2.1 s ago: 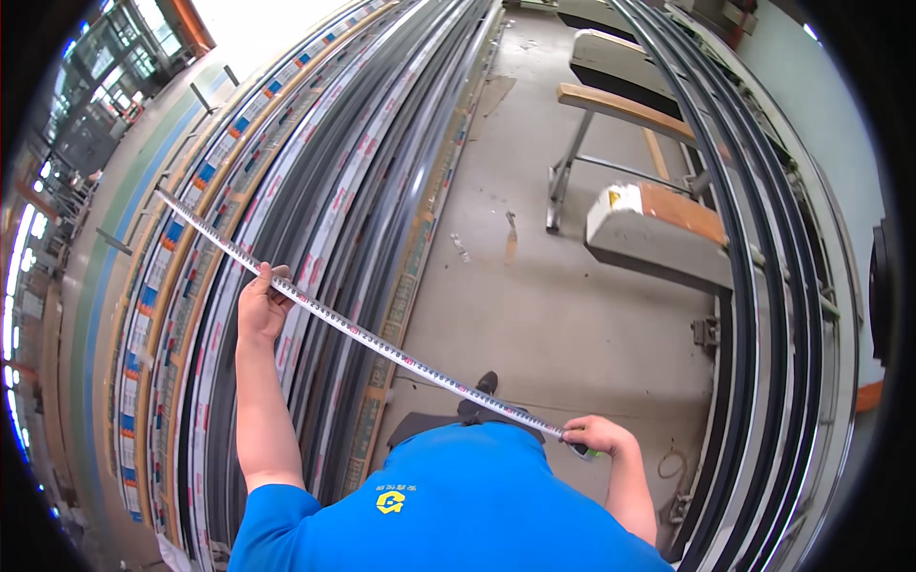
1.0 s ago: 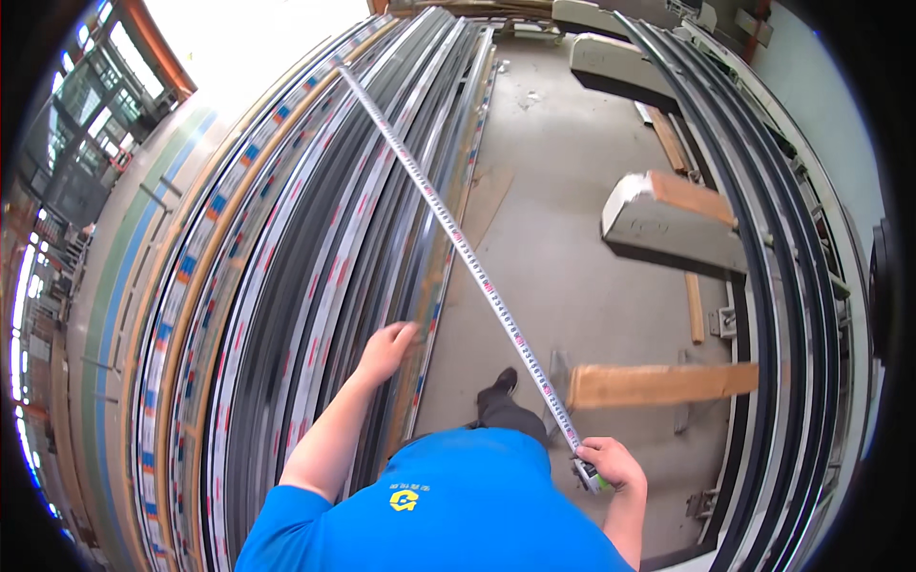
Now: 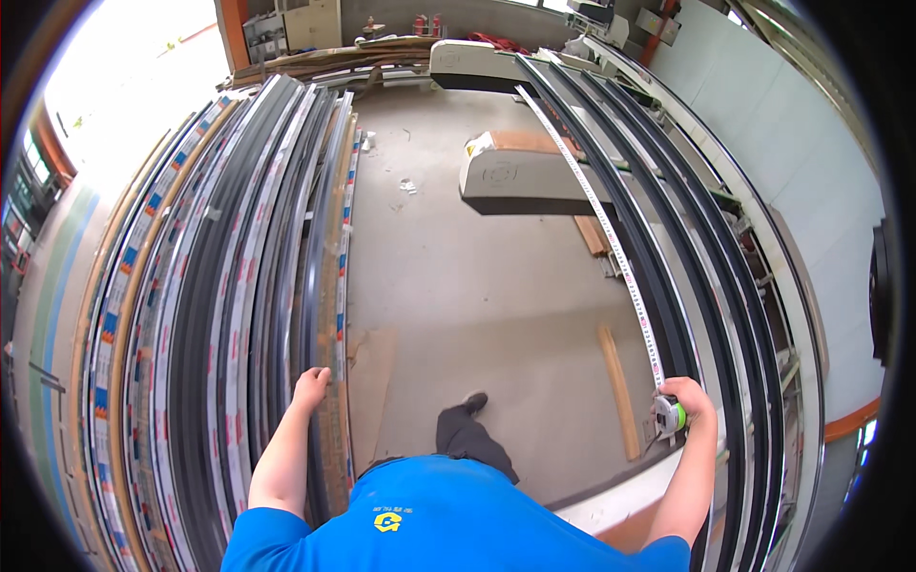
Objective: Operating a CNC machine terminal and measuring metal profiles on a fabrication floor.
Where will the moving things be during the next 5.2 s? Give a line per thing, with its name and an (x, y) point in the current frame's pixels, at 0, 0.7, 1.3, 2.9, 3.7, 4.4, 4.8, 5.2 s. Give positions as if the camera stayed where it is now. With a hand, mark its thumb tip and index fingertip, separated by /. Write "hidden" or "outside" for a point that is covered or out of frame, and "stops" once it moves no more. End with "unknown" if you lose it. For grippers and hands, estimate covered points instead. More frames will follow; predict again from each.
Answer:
green tape measure: (668, 415) (633, 186) (619, 172) (618, 175) (688, 388) outside hidden hidden
left hand: (325, 373)/(324, 380) (388, 349)/(389, 362) (404, 265)/(401, 277) (406, 284)/(405, 296) (425, 268)/(419, 270) (436, 392)/(432, 389) (435, 523)/(427, 509) outside
right hand: (661, 386)/(655, 394) (622, 174)/(620, 181) (610, 161)/(608, 169) (609, 162)/(606, 170) (687, 375)/(692, 381) outside unknown

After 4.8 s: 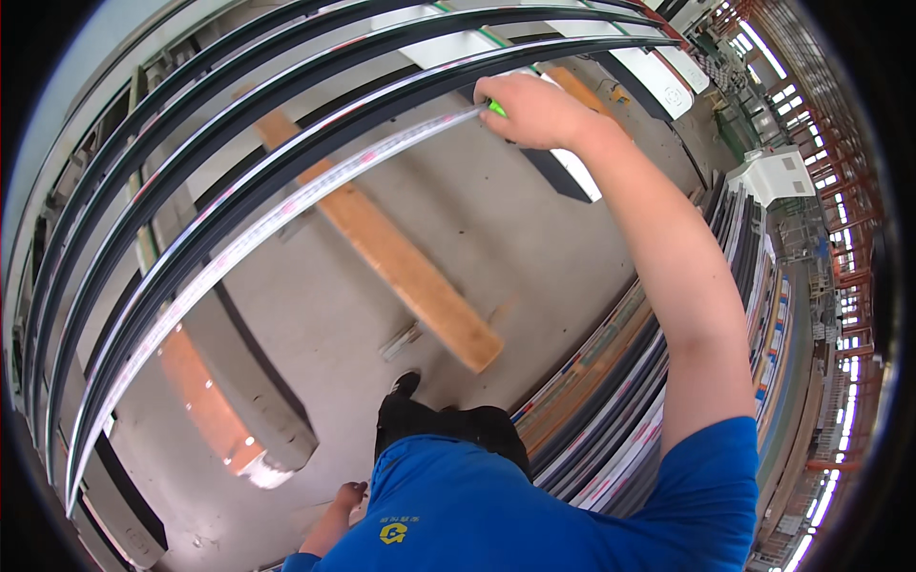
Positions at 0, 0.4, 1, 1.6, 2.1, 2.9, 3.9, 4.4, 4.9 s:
green tape measure: (498, 112) (612, 85) (680, 63) (706, 62) (703, 52) (694, 45) (689, 44) (688, 47) (706, 58)
left hand: (366, 486)/(361, 490) (464, 441)/(458, 450) (572, 309)/(565, 321) (667, 140)/(659, 143) (693, 101)/(690, 103) (695, 62)/(694, 60) (679, 42)/(676, 41) stops
right hand: (486, 113)/(489, 103) (609, 84)/(606, 78) (680, 63)/(676, 60) (706, 61)/(703, 59) (702, 53)/(701, 51) (693, 44)/(693, 45) (687, 42)/(689, 42) (688, 45)/(688, 45) (704, 57)/(705, 58)

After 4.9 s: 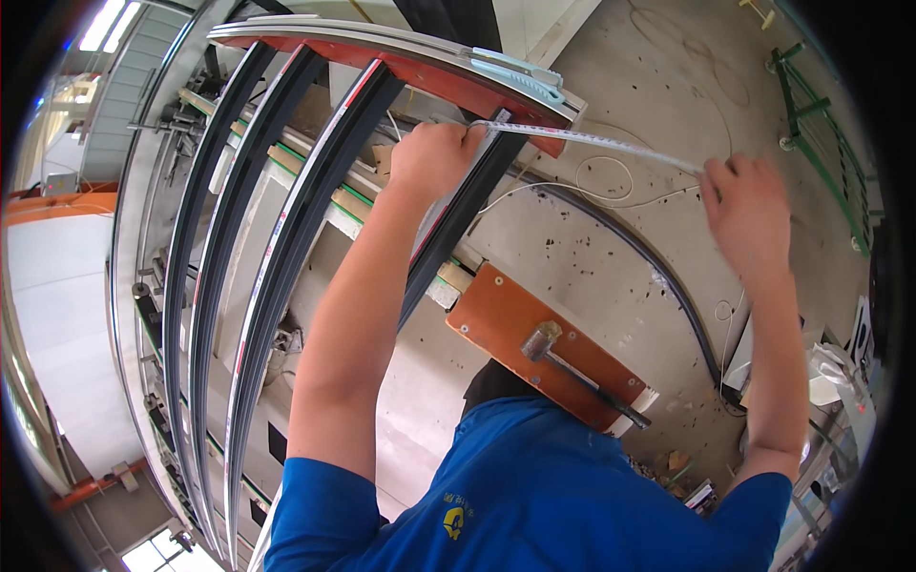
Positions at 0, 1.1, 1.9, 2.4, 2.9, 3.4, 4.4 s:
green tape measure: (723, 183) (658, 206) (660, 208) (657, 210) (658, 210) (659, 209) (664, 218)
left hand: (479, 133)/(460, 154) (477, 126)/(458, 135) (484, 130)/(448, 139) (486, 133)/(448, 141) (492, 136)/(459, 145) (495, 146)/(465, 149) (490, 150)/(462, 138)
right hand: (707, 177)/(716, 175) (652, 203)/(663, 214) (658, 208)/(664, 217) (654, 210)/(660, 219) (652, 209)/(659, 218) (656, 209)/(660, 217) (661, 220)/(666, 228)

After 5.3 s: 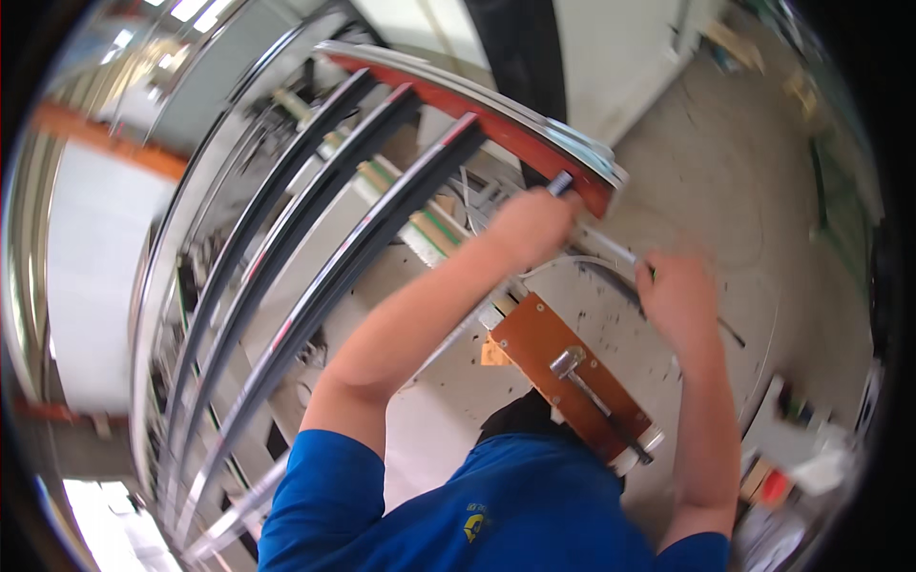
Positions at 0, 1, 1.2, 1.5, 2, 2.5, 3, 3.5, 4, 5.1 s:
green tape measure: (653, 273) (456, 497) (408, 510) (298, 414) (315, 392) (333, 402) (363, 380) (385, 403) (523, 565) (857, 398)
left hand: (563, 228)/(561, 221) outside outside outside outside outside outside outside outside (859, 394)/(851, 399)
right hand: (644, 269)/(654, 278) (426, 508)/(436, 498) (387, 518)/(396, 514) (283, 429)/(286, 417) (300, 411)/(309, 403) (321, 421)/(333, 415) (348, 403)/(359, 398) (364, 422)/(382, 418) outside/(522, 563) unknown

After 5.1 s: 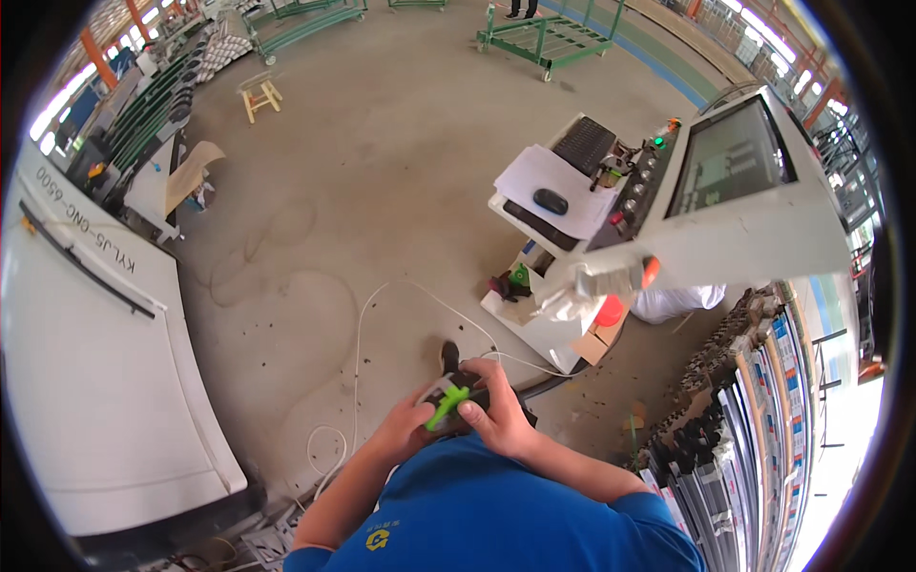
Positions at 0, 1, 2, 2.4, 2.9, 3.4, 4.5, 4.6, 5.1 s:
green tape measure: (449, 405) (481, 27) hidden hidden hidden hidden hidden hidden hidden
left hand: (441, 410)/(460, 387) (471, 19)/(488, 29) (815, 99)/(812, 99) (809, 129)/(816, 130) (800, 112)/(807, 123) outside (610, 116)/(621, 118) (598, 131)/(607, 132) (589, 143)/(596, 143)
right hand: (461, 406)/(466, 366) (518, 159)/(517, 161) (496, 194)/(497, 200) (504, 190)/(503, 198) (528, 201)/(535, 213) (534, 216)/(548, 229) stops

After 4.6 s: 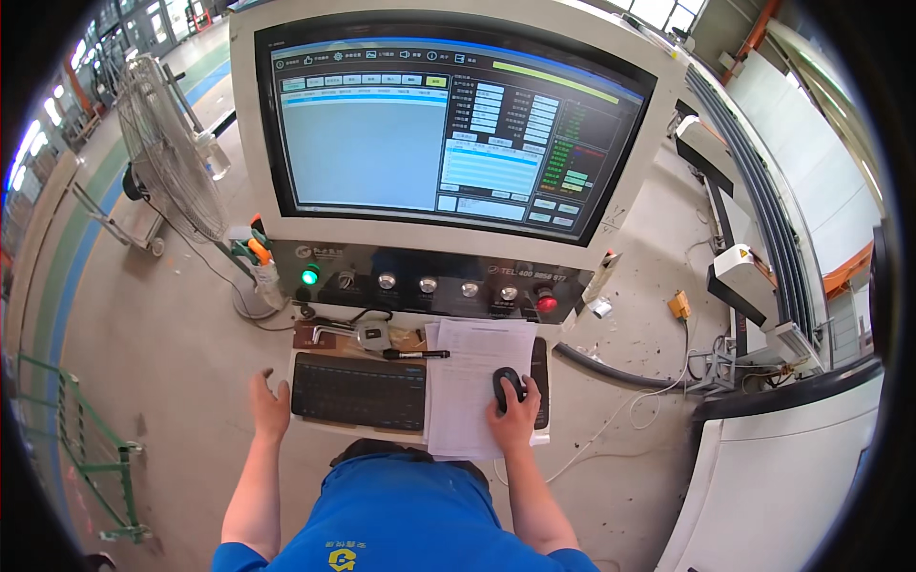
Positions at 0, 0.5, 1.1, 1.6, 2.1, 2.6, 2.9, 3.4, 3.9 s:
left hand: (281, 385)/(270, 372) (297, 390)/(283, 380) (302, 400)/(285, 385) (410, 414)/(413, 385) (413, 419)/(415, 389) (386, 420)/(373, 386) (365, 425)/(347, 392) (359, 420)/(341, 388) (361, 417)/(343, 382)
right hand: (497, 403)/(505, 381) (497, 402)/(504, 381) (495, 402)/(513, 374) (501, 393)/(518, 367) stops

